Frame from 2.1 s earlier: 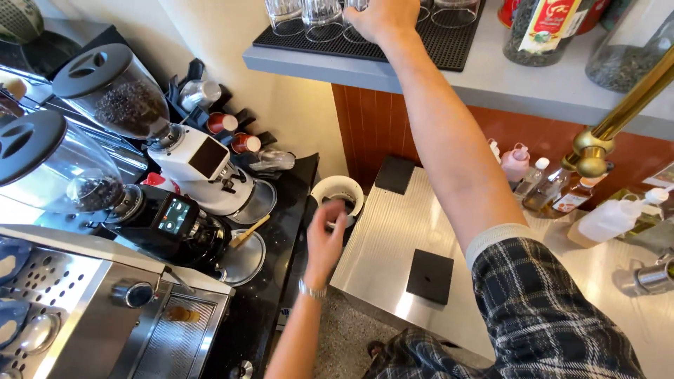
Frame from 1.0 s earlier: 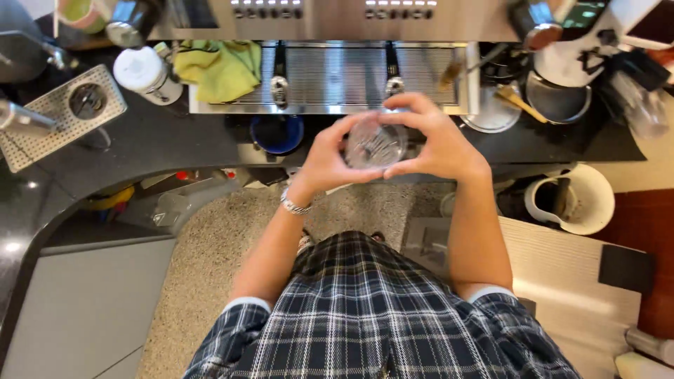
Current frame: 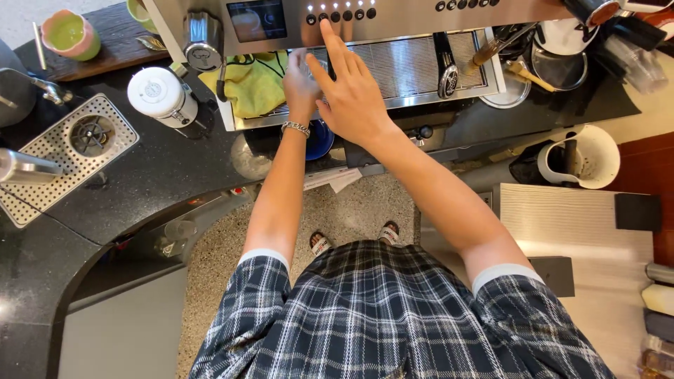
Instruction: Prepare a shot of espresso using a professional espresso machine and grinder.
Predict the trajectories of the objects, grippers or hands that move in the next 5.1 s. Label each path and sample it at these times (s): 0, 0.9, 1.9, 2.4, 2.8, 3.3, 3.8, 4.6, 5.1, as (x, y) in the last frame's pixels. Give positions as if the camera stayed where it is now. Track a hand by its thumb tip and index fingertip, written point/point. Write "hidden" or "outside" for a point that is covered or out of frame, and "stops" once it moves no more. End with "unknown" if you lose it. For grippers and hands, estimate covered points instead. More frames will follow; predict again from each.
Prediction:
clear drinking glass: (306, 72) (310, 60) (313, 59) stops
left hand: (324, 68)/(305, 50) (337, 60)/(310, 45) (335, 59)/(305, 38) stops
right hand: (321, 101)/(310, 57) (320, 140)/(314, 108) (318, 142)/(317, 116) (319, 143)/(318, 119) (321, 145)/(319, 121) stops

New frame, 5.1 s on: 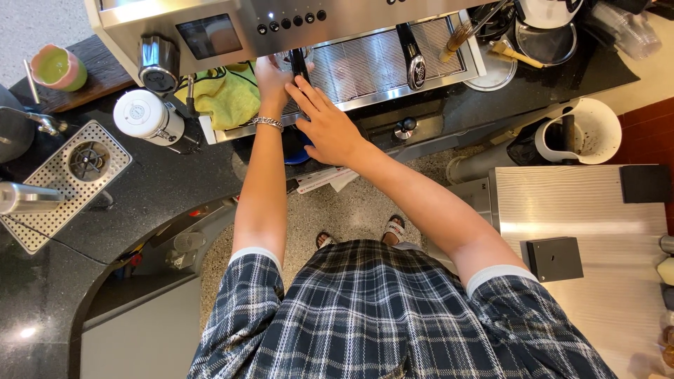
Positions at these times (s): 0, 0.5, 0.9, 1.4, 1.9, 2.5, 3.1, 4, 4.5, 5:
left hand: (310, 61)/(283, 50) (312, 64)/(283, 41) (311, 68)/(282, 44) (295, 59)/(291, 47) (295, 75)/(271, 49) (269, 127)/(251, 113) (270, 148)/(270, 133) (253, 134)/(259, 118) (274, 110)/(274, 92) (291, 105)/(292, 90)
right hand: (307, 150)/(305, 127) (308, 148)/(307, 126) (310, 146)/(308, 125) (310, 142)/(308, 121) (312, 141)/(311, 123) (365, 100)/(356, 97) (415, 89)/(384, 83) (403, 89)/(381, 79) (425, 79)/(403, 71) (425, 78)/(418, 74)

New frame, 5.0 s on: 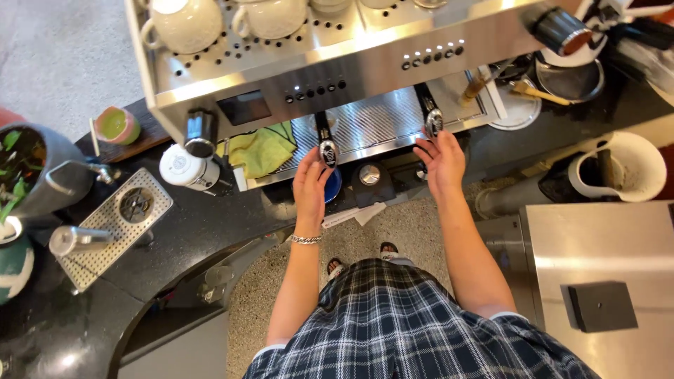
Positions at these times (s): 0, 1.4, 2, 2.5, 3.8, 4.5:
bamboo matcha whisk: (475, 86) (474, 113) (363, 211) (125, 191) (86, 110) (98, 129)
left hand: (316, 164)/(316, 149) (350, 182)/(351, 173) (362, 233)/(366, 218) (133, 193)/(142, 187) (98, 113)/(80, 108) (95, 134)/(70, 126)
right hand: (444, 135)/(438, 130) (458, 110)/(471, 99) (352, 223)/(357, 215) (273, 216)/(277, 224) (243, 240)/(247, 238) (263, 239)/(261, 239)

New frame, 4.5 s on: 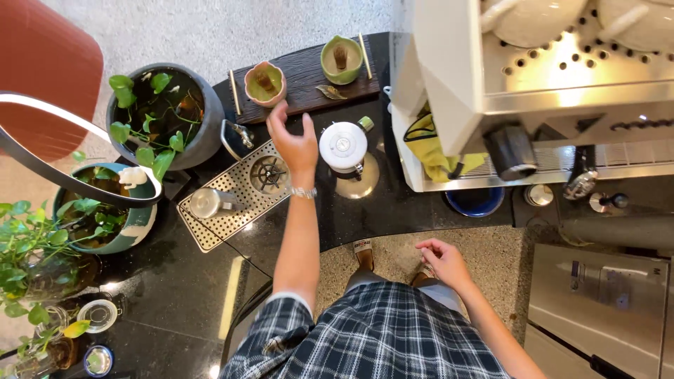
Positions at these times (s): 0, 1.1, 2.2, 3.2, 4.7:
left hand: (306, 115)/(285, 104) (497, 243)/(500, 226) (622, 313)/(625, 290) (551, 325)/(547, 287) (564, 244)/(555, 216)
right hand: (423, 251)/(418, 248) outside outside outside outside

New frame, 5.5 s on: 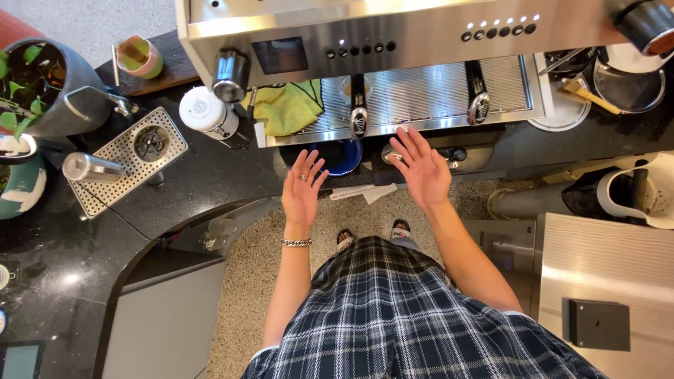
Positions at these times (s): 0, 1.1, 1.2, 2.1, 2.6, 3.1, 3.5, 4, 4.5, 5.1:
left hand: (290, 170)/(306, 151) (274, 177)/(294, 159) (273, 177)/(294, 159) (271, 179)/(294, 161) (272, 175)/(295, 158) (273, 175)/(296, 157) (272, 174)/(296, 156) (272, 177)/(295, 159) (274, 181)/(295, 162) (272, 188)/(292, 169)
right hand: (434, 149)/(410, 128) (422, 164)/(402, 139) (422, 164)/(402, 140) (426, 169)/(407, 143) (425, 168)/(406, 142) (427, 168)/(408, 141) (429, 169)/(409, 142) (433, 169)/(413, 142) (435, 175)/(417, 147) (431, 174)/(411, 148)

